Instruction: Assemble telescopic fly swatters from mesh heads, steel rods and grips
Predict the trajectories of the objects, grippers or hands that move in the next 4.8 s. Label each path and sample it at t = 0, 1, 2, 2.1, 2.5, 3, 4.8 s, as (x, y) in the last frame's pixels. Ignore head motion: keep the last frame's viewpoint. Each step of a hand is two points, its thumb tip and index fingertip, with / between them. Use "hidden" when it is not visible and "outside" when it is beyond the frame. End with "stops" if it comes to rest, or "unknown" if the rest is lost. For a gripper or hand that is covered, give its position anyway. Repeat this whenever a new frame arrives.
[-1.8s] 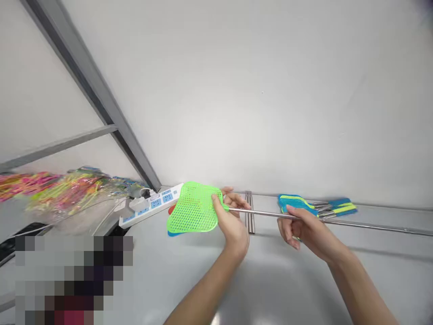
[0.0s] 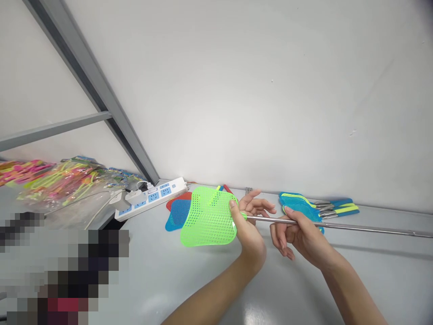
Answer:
green telescopic fly swatter: (294, 223) (294, 214) (285, 205) (285, 205) (285, 205) (298, 198) (294, 195)
left hand: (233, 201)/(260, 194) (240, 193)/(254, 198) (228, 186)/(233, 187) (229, 186)/(234, 187) (231, 186)/(235, 188) (261, 188)/(262, 190) unknown
right hand: (284, 209)/(285, 246) (299, 200)/(315, 226) (341, 195)/(362, 225) (343, 195)/(363, 226) (345, 193)/(363, 224) (370, 192)/(390, 224) (377, 193)/(392, 225)

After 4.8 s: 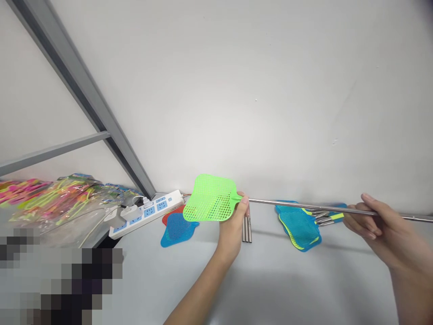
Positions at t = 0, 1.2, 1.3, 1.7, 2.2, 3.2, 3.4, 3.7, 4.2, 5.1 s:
green telescopic fly swatter: (288, 204) (302, 211) (302, 209) (320, 205) (301, 209) (297, 220) (293, 218) (299, 219) (294, 216) (293, 217)
right hand: (363, 199)/(381, 231) (355, 197)/(373, 229) (354, 197)/(374, 229) (384, 199)/(402, 231) (371, 207)/(388, 240) (371, 211)/(379, 246) unknown

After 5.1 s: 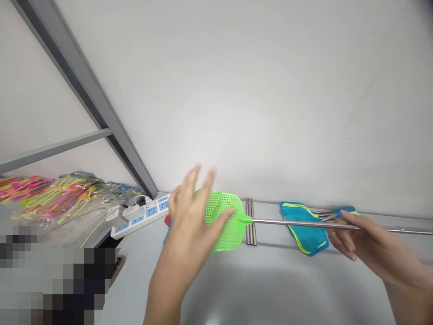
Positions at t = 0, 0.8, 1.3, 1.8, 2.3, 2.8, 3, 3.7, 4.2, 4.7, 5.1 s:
green telescopic fly swatter: (308, 224) (309, 228) (320, 232) (317, 237) (324, 244) (322, 243) (316, 240) (311, 238) (311, 243) (316, 243) (321, 243)
left hand: (233, 211)/(219, 175) (260, 238)/(260, 223) (264, 275)/(253, 204) (245, 232)/(241, 217) (249, 240)/(250, 238) (253, 231)/(247, 234) (244, 223)/(241, 233) (238, 218)/(234, 230) (239, 220)/(236, 231) (244, 222)/(240, 235) (247, 222)/(243, 235)
right hand: (346, 214)/(353, 250) (346, 214)/(349, 249) (372, 217)/(373, 256) (364, 226)/(363, 260) (362, 224)/(365, 262) (359, 223)/(361, 262) (345, 222)/(347, 264) (328, 221)/(329, 264) (317, 226)/(320, 277) (312, 226)/(314, 279) (305, 228)/(307, 278)

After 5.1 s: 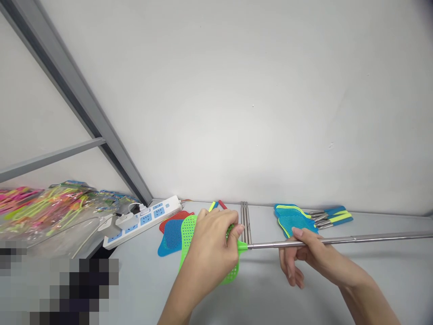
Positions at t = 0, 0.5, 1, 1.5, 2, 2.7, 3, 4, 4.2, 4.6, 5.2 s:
green telescopic fly swatter: (303, 243) (305, 243) (308, 243) (316, 244) (316, 240) (307, 237) (291, 222) (301, 230) stops
left hand: (237, 226)/(234, 238) (239, 225)/(237, 238) (242, 225)/(240, 239) (249, 225)/(247, 240) (250, 225)/(247, 239) (272, 238)/(266, 247) (259, 230)/(254, 239) (253, 238)/(251, 252) (257, 242)/(253, 247) stops
right hand: (291, 230)/(292, 277) (288, 229)/(291, 280) (285, 229)/(288, 281) (281, 231)/(282, 285) (279, 229)/(280, 281) (277, 222)/(288, 258) (305, 206)/(320, 232) (333, 210)/(338, 245) (332, 210)/(338, 245) (330, 210)/(337, 244) (330, 210)/(343, 246)

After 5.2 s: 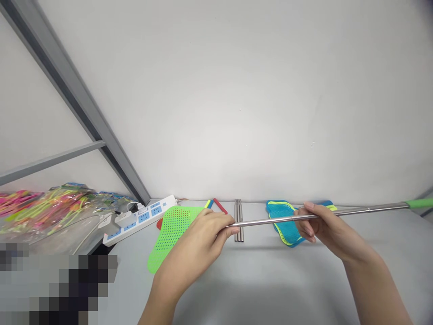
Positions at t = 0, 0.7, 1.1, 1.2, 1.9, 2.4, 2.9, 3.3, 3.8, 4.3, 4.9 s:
green telescopic fly swatter: (277, 220) (273, 221) (272, 220) (273, 221) (264, 222) (254, 246) (260, 256) (262, 256) stops
left hand: (238, 231)/(237, 237) (236, 229)/(234, 237) (235, 227)/(232, 239) (234, 227)/(230, 241) (224, 228)/(223, 244) (222, 246)/(220, 258) (226, 256)/(226, 262) (226, 255)/(227, 260) (227, 256)/(228, 262) (229, 258)/(230, 265) (229, 258)/(231, 264)
right hand: (306, 204)/(314, 234) (299, 208)/(307, 235) (298, 208)/(305, 235) (297, 208)/(304, 236) (292, 209)/(294, 240) (275, 234)/(278, 260) (270, 248)/(275, 271) (269, 248)/(275, 270) (269, 250)/(275, 272) (270, 251)/(275, 276) (270, 251)/(274, 277)

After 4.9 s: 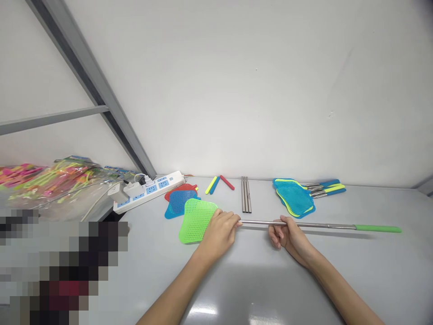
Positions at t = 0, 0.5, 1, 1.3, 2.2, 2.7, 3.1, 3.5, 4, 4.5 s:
green telescopic fly swatter: (272, 222) (272, 223) (272, 227) (273, 230) (276, 235) (285, 237) (282, 228) (291, 229) (290, 235) (296, 236)
left hand: (238, 221)/(240, 228) (240, 223)/(240, 230) (241, 226)/(240, 235) (242, 228)/(242, 236) (247, 233)/(247, 240) (251, 234)/(250, 240) (249, 230)/(252, 221) (225, 205)/(210, 189) (225, 210)/(214, 200) (227, 212)/(216, 203)
right hand: (280, 216)/(284, 238) (281, 216)/(283, 238) (279, 220)/(286, 245) (278, 221)/(281, 249) (273, 225)/(269, 256) (267, 224)/(264, 253) (274, 220)/(277, 241) (279, 219)/(282, 239) (276, 223)/(276, 251) (277, 223)/(277, 254)

